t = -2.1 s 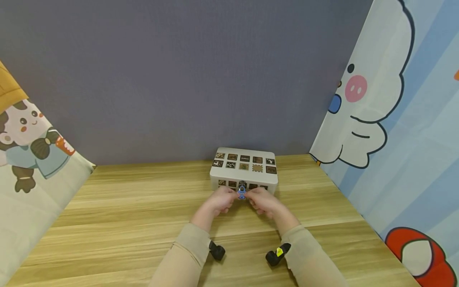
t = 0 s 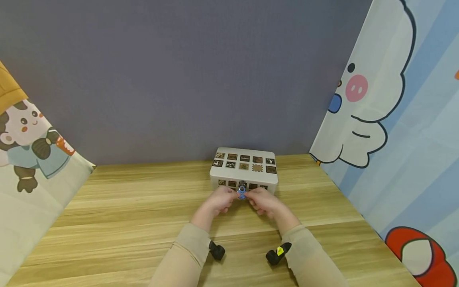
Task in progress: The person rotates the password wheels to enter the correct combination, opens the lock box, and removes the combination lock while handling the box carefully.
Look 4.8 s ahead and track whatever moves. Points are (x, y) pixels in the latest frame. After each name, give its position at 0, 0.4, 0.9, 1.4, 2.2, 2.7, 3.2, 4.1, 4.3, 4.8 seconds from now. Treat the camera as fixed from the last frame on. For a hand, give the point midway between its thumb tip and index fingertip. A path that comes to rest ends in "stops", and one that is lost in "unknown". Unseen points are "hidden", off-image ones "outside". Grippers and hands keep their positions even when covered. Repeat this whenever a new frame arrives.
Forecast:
right hand: (247, 199) (250, 196) (253, 194) (250, 193) (248, 199) (247, 199) (247, 199) (249, 198) (249, 197) (253, 191)

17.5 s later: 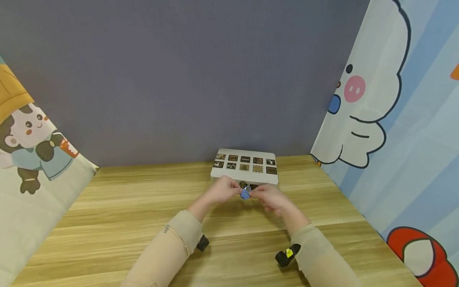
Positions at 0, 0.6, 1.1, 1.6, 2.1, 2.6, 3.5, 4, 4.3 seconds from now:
small blue combination padlock: (245, 194) (246, 193) (245, 195) (245, 198) (245, 202) (245, 206) (245, 211) (244, 214) (245, 217)
left hand: (242, 194) (244, 194) (243, 197) (242, 200) (242, 204) (242, 207) (239, 215) stops
right hand: (251, 196) (252, 195) (252, 196) (252, 199) (252, 202) (252, 206) (251, 212) (252, 215) (253, 217)

